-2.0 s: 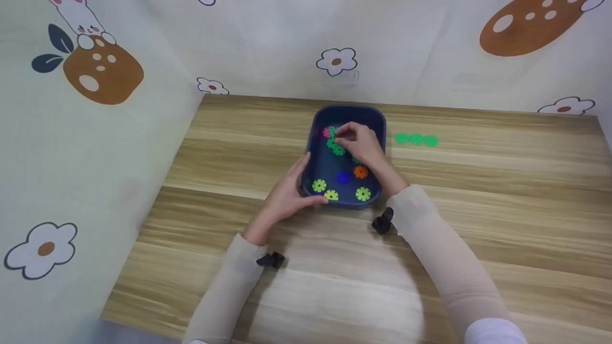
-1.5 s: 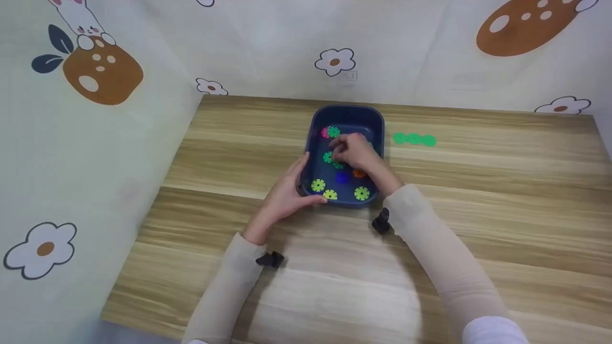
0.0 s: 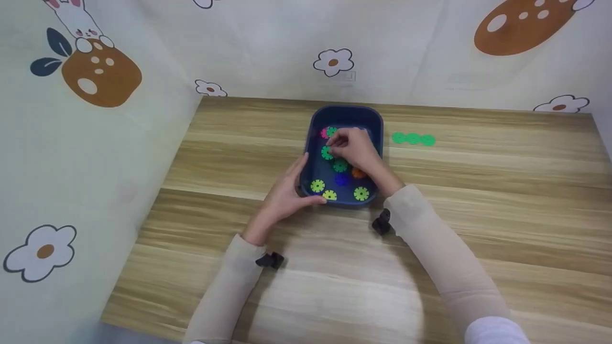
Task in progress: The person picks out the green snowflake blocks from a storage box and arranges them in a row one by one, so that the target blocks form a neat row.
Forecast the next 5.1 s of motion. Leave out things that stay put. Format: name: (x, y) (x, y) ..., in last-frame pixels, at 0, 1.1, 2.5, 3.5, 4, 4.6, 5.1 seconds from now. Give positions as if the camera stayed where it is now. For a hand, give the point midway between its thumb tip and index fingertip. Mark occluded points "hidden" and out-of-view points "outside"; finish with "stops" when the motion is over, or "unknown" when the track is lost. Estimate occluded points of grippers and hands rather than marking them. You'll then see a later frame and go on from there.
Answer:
green snowflake block: (327, 153) (370, 120) (437, 131) (441, 140) stops
right hand: (325, 150) (370, 119) (441, 131) (445, 139) (448, 137) (441, 129) (428, 125)

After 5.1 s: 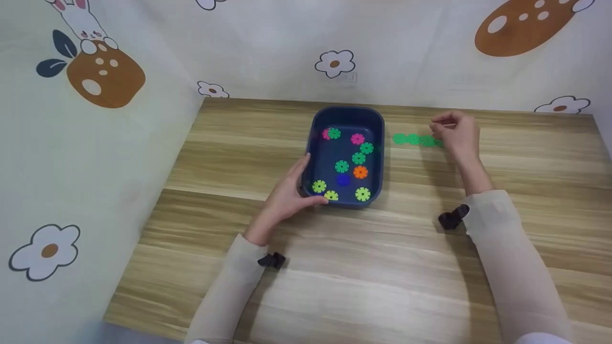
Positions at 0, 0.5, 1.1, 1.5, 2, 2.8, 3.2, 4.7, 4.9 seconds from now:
green snowflake block: (341, 166) (341, 166) (341, 166) (341, 166) (341, 166) (341, 165) (340, 169) (368, 133) (388, 125)
right hand: (429, 125) (411, 124) (389, 126) (373, 129) (348, 137) (332, 166) (333, 172) (369, 133) (390, 125)

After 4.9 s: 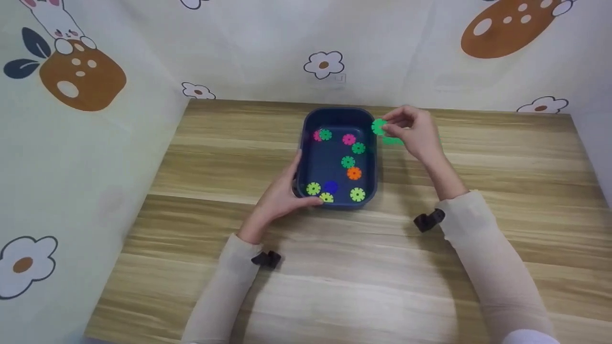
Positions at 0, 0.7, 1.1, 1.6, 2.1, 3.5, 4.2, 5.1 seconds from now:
green snowflake block: (379, 126) (428, 123) (445, 129) (448, 136) (445, 141) stops
right hand: (380, 126) (430, 123) (448, 130) (452, 137) (449, 141) (431, 128) (407, 127) (358, 126)

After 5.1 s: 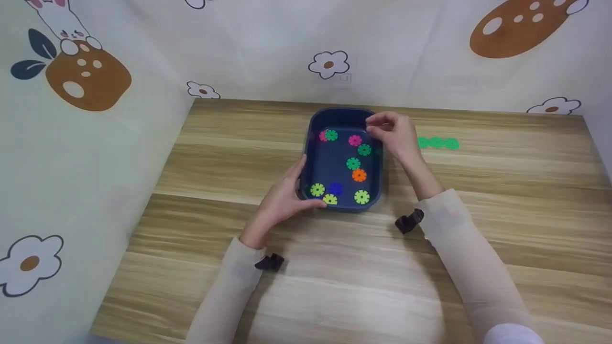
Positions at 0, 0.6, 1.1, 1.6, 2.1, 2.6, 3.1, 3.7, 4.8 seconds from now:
green snowflake block: (331, 135) (331, 135) (328, 155) (330, 162) (328, 164) (326, 160) (336, 140) (389, 120) (466, 140)
right hand: (364, 127) (331, 134) (326, 156) (326, 164) (325, 161) (323, 157) (335, 139) (391, 120) (470, 140)

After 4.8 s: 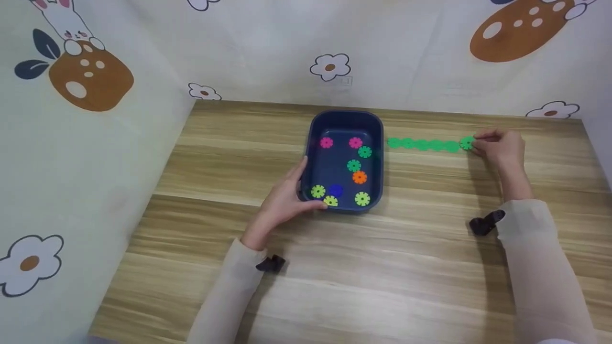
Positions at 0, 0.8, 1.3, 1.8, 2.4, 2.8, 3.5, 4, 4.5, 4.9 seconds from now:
green snowflake block: (354, 166) (354, 166) (354, 166) (354, 166) (354, 166) (354, 166) (354, 166) (336, 172) (332, 178) (327, 174)
right hand: (470, 143) (473, 140) (458, 131) (431, 127) (393, 129) (367, 137) (333, 158) (332, 175) (329, 177) (326, 172)

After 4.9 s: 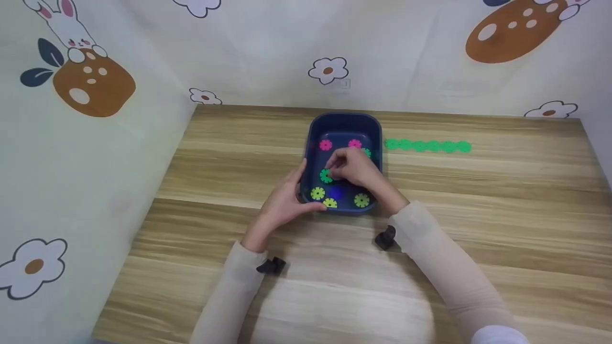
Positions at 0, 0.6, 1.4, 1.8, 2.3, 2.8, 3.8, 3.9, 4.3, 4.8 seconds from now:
green snowflake block: (326, 176) (344, 150) (434, 126) (464, 130) (481, 141) (479, 147) stops
right hand: (325, 174) (344, 148) (435, 125) (465, 131) (481, 142) (480, 148) (462, 127) (454, 125) (419, 124) (366, 134)

